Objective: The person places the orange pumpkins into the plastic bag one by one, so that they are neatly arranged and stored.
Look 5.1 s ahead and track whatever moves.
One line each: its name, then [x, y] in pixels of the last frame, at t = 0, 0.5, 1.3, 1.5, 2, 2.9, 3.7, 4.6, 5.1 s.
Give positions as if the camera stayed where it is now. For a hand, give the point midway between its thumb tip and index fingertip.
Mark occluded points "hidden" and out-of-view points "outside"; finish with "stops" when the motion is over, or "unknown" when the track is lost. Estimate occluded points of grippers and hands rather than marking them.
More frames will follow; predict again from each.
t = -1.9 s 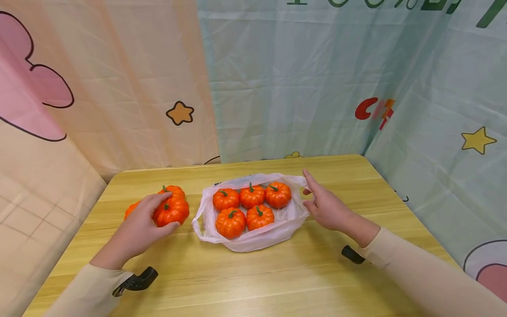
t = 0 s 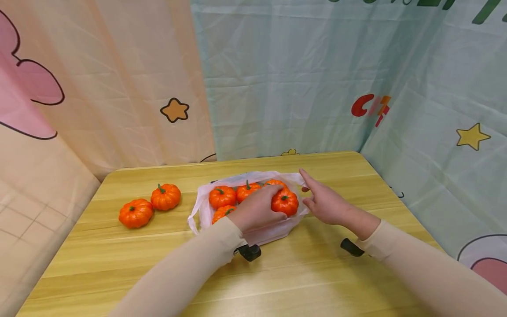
small orange pumpkin: [284, 203] [286, 208] [287, 211] [286, 210] [285, 211] stops
left hand: [284, 202] [286, 206] [285, 210] [283, 210] [281, 211] [281, 212] [281, 213] [281, 212] [269, 210]

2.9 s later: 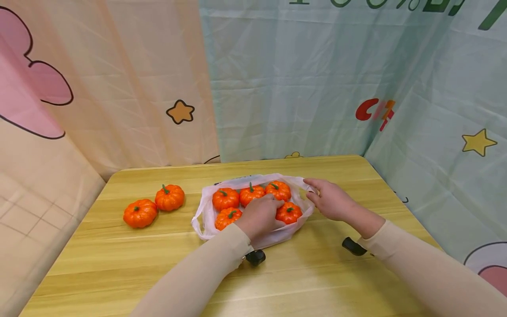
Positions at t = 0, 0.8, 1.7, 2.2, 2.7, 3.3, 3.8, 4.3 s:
left hand: [284, 214] [284, 215] [284, 214] [272, 212] [233, 194] [171, 190] [150, 200] [145, 210]

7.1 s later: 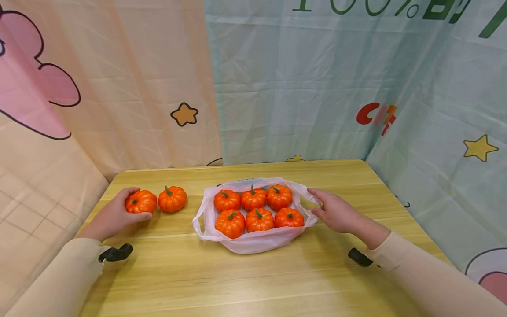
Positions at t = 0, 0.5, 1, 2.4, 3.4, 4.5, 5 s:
small orange pumpkin: [141, 203] [159, 193] [193, 192] [243, 198] [244, 201] stops
left hand: [142, 203] [163, 192] [195, 190] [246, 196] [247, 200] stops

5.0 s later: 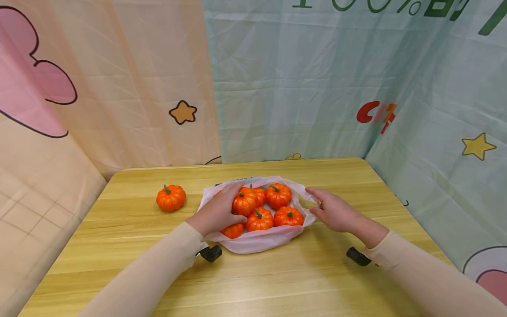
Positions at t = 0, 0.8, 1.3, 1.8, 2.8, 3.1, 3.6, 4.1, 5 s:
left hand: [244, 201] [223, 188] [192, 182] [176, 183] [172, 194] stops

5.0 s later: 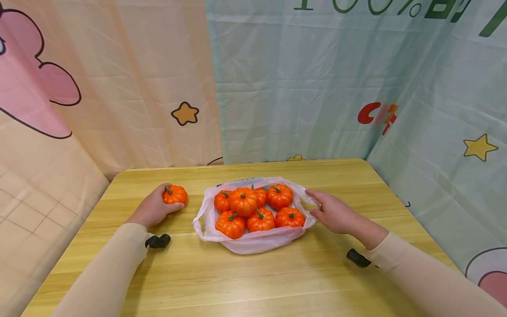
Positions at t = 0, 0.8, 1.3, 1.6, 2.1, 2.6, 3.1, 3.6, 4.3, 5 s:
small orange pumpkin: hidden [174, 197] [168, 185] [175, 179] [198, 173] [229, 173] [260, 181] [271, 189] [280, 197] [280, 199]

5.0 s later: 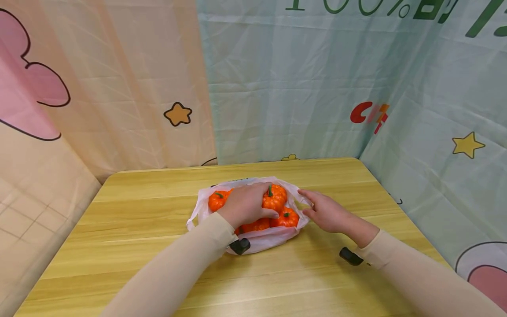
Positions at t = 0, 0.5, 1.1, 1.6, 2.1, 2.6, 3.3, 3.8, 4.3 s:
left hand: [275, 204] [274, 201] [271, 202] [271, 201] [269, 203] [270, 200] [269, 200] [268, 199] [258, 190]
right hand: [299, 201] [299, 202] [299, 202] [299, 201] [298, 200] [301, 198] [303, 193] stops

